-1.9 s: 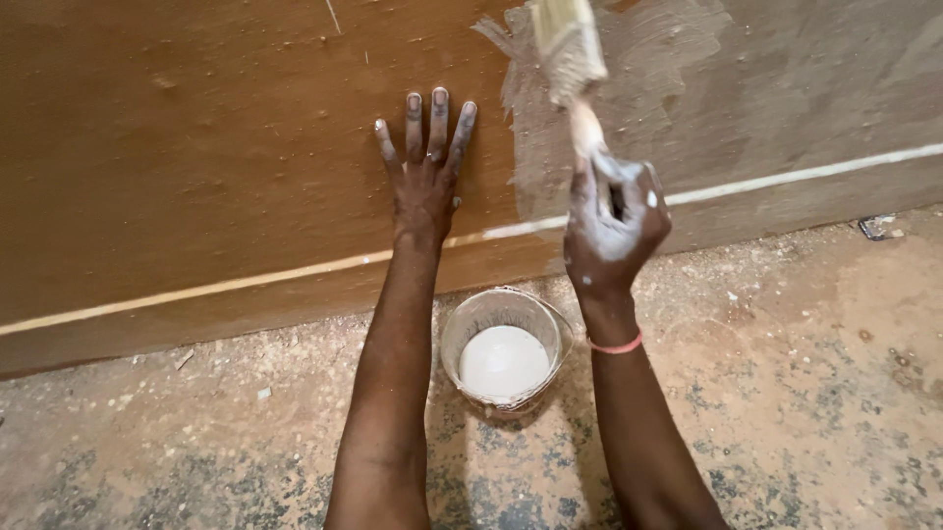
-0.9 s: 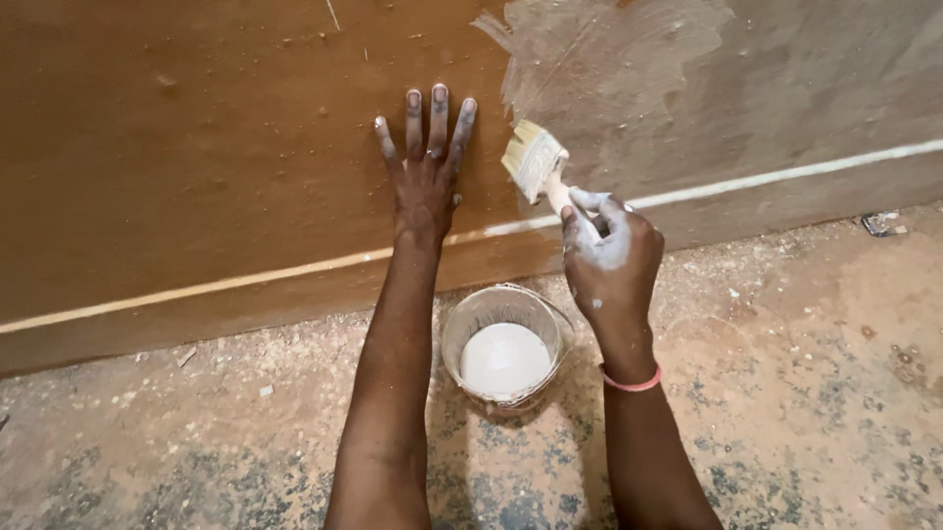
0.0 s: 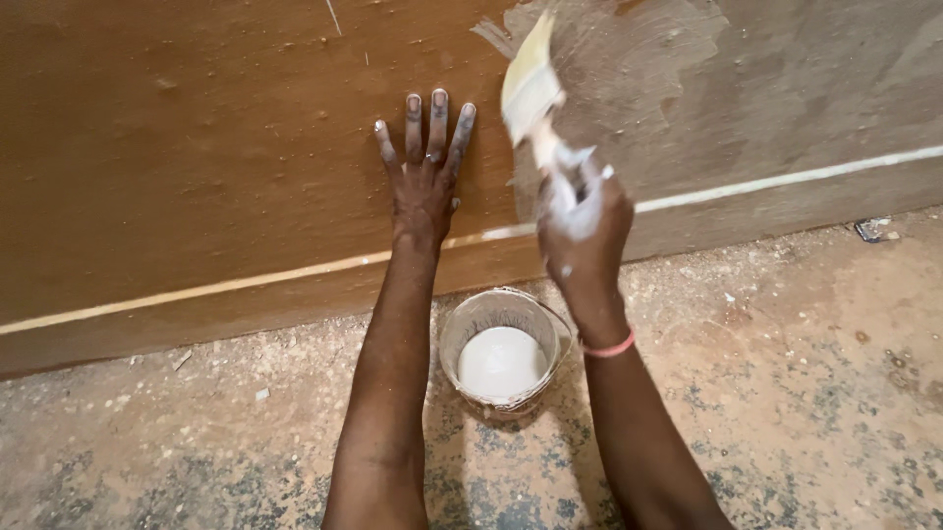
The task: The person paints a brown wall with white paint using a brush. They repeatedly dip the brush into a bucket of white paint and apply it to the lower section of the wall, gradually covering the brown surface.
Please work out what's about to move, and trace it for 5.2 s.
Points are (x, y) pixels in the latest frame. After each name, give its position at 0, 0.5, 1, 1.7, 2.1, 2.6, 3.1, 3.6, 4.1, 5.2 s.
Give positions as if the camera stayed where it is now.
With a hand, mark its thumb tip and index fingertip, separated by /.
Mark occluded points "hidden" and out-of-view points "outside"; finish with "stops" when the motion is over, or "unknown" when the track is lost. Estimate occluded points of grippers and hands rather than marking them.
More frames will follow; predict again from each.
wooden-handled paintbrush: (536, 115) (567, 76) (542, 104) (552, 121) (617, 187) (580, 265) (554, 321) (555, 325) (566, 327) (651, 154)
right hand: (553, 176)/(559, 169) (587, 148)/(600, 123) (584, 180)/(594, 158) (587, 194)/(592, 169) (643, 237)/(654, 222) (586, 249)/(596, 258) (602, 325)/(601, 314) (606, 334)/(599, 311) (600, 349)/(599, 331) (651, 199)/(633, 212)

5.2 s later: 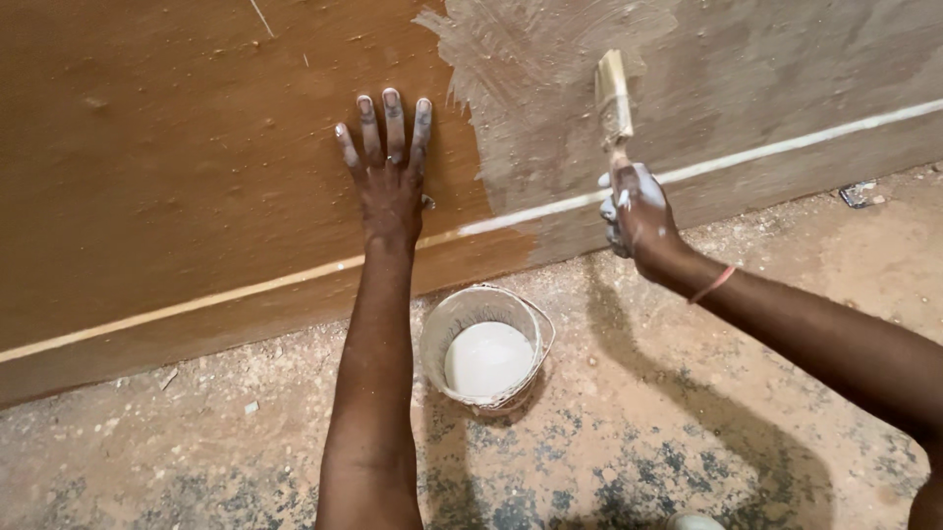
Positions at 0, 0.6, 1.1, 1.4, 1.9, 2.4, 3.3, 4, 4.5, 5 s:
wooden-handled paintbrush: (617, 130) (575, 172) (615, 171) (524, 243) (487, 358) (488, 322) (579, 271) (605, 286) (610, 136) (616, 153)
right hand: (619, 177)/(603, 191) (595, 201)/(603, 196) (599, 209)/(602, 204) (534, 272)/(534, 269) (512, 347)/(506, 350) (495, 318)/(510, 313) (627, 306)/(617, 302) (641, 301)/(644, 318) (632, 187)/(619, 201) (644, 170)/(626, 184)

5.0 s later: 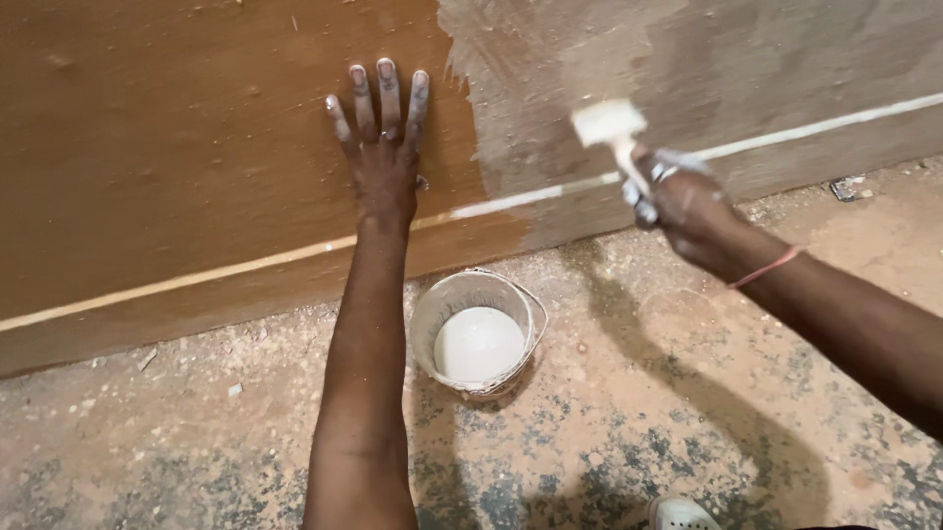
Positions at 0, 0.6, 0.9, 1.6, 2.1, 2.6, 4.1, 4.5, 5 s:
wooden-handled paintbrush: (617, 138) (575, 179) (560, 185) (546, 212) (583, 128) (559, 110) (613, 94) (599, 185) (633, 95)
right hand: (645, 157)/(625, 171) (597, 204)/(586, 217) (580, 199)/(565, 216) (563, 229)/(552, 234) (602, 171)/(585, 178) (570, 130)/(562, 152) (616, 132)/(615, 148) (608, 195)/(603, 209) (643, 123)/(634, 139)

